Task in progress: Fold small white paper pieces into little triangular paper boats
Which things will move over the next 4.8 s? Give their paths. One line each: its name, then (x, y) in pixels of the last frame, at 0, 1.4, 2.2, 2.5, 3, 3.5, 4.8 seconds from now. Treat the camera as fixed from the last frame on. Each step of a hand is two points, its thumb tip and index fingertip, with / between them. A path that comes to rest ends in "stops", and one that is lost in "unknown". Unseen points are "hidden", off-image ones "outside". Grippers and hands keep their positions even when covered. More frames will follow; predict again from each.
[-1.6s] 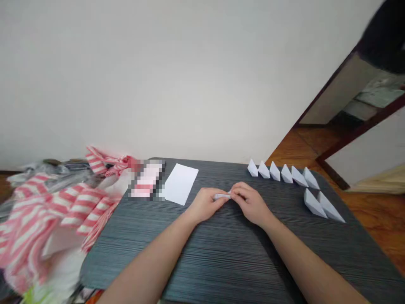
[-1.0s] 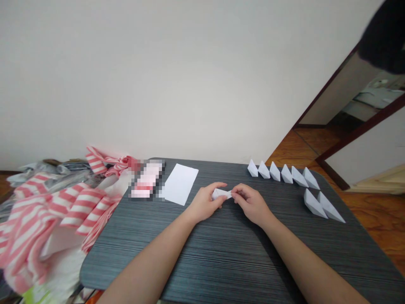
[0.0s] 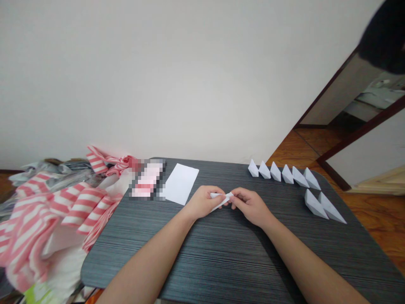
right hand: (231, 198)/(228, 201) (235, 198)/(228, 202) (231, 198)/(229, 206) (231, 199)/(230, 206) (233, 196)/(232, 203) (234, 195)/(234, 203) (235, 194)/(231, 191)

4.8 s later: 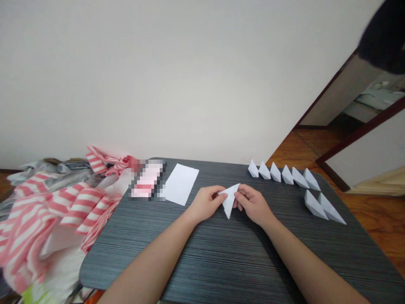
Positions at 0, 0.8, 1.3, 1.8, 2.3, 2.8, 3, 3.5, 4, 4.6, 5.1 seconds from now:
left hand: (227, 195)/(230, 196) (232, 206)/(228, 198) (230, 203)/(223, 199) (225, 200)/(221, 195) (224, 197)/(228, 187) (222, 193)/(219, 182) (221, 187)/(224, 186) (227, 197)/(226, 191) (227, 197)/(227, 197) (228, 200)/(228, 201) (230, 204)/(228, 208)
right hand: (235, 194)/(231, 192) (231, 200)/(233, 200) (231, 199)/(230, 200) (232, 197)/(228, 187) (233, 198)/(225, 189) (237, 196)/(228, 189) (237, 197)/(226, 190) (236, 194)/(230, 195) (234, 195)/(233, 202) (234, 196)/(237, 207) (232, 197)/(233, 205)

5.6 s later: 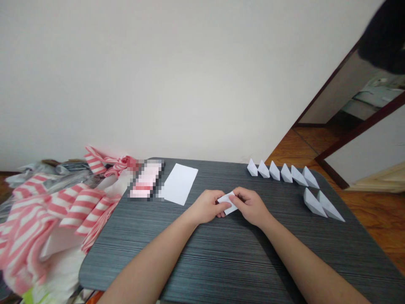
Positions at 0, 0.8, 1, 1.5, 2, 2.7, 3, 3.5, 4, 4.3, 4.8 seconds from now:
small folded white paper: (228, 203) (230, 205) (230, 204) (226, 197) stops
left hand: (231, 205)/(229, 208) (230, 207)/(229, 210) (230, 208)/(228, 211) (228, 200)/(227, 202) (227, 198)/(227, 199) (225, 191)/(227, 201) stops
right hand: (231, 197)/(231, 203) (233, 194)/(234, 202) (232, 195)/(233, 203) (232, 195)/(238, 207) (233, 195)/(237, 206) (233, 196)/(239, 208) (233, 196)/(239, 208) (234, 195)/(239, 207) (231, 203)/(228, 196) (232, 200)/(228, 199) (233, 201)/(226, 200)

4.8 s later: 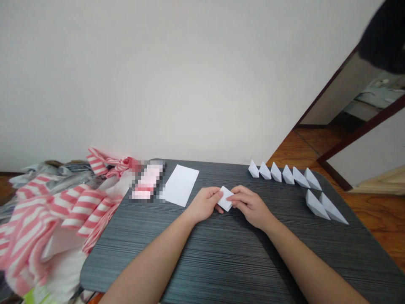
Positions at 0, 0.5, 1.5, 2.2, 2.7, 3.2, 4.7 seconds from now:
left hand: (225, 192)/(230, 200) (230, 199)/(234, 200) (230, 199)/(233, 205) (230, 200)/(230, 205) (230, 200)/(230, 205) (226, 192)/(230, 200) (226, 193)/(227, 197)
right hand: (234, 202)/(227, 202) (237, 194)/(234, 199) (235, 195)/(235, 201) (234, 196)/(239, 205) stops

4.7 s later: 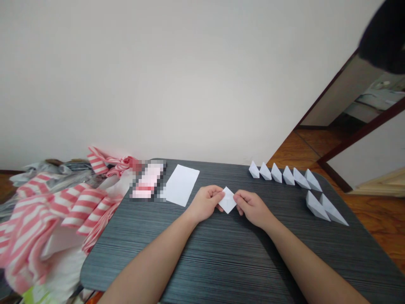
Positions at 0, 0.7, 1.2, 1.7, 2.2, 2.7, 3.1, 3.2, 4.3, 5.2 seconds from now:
left hand: (226, 193)/(227, 197) (225, 192)/(230, 203) (227, 196)/(224, 199) (228, 199)/(229, 201) (226, 194)/(228, 200) (228, 195)/(231, 202) (233, 204)/(234, 202) (231, 201)/(233, 203) (229, 197)/(230, 206) (231, 201)/(231, 207)
right hand: (235, 197)/(238, 208) (237, 196)/(232, 199) (234, 198)/(231, 198) (233, 199)/(226, 197) (232, 207)/(227, 201) (234, 202)/(229, 204) (235, 197)/(234, 202) (235, 197)/(234, 201) (233, 198)/(235, 209) (231, 199)/(234, 208)

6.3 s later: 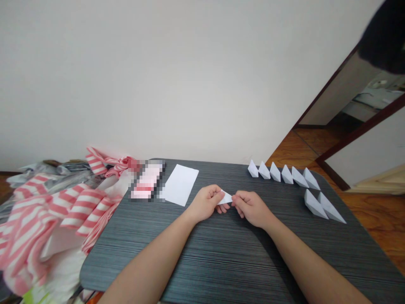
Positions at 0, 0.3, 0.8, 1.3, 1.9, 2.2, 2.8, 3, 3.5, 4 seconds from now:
left hand: (226, 192)/(225, 199) (226, 193)/(225, 192) (228, 196)/(225, 193) (229, 200)/(228, 201) (231, 203)/(227, 200) (229, 198)/(225, 196) (228, 195)/(227, 190) (229, 198)/(227, 192) (230, 200)/(230, 198) (231, 205)/(231, 210)
right hand: (233, 198)/(235, 208) (234, 196)/(235, 204) (231, 200)/(231, 201) (231, 201)/(231, 201) (232, 198)/(231, 199) (232, 199)/(227, 191) (236, 198)/(224, 191) (235, 199)/(227, 187) (233, 197)/(234, 206) (231, 199)/(235, 207)

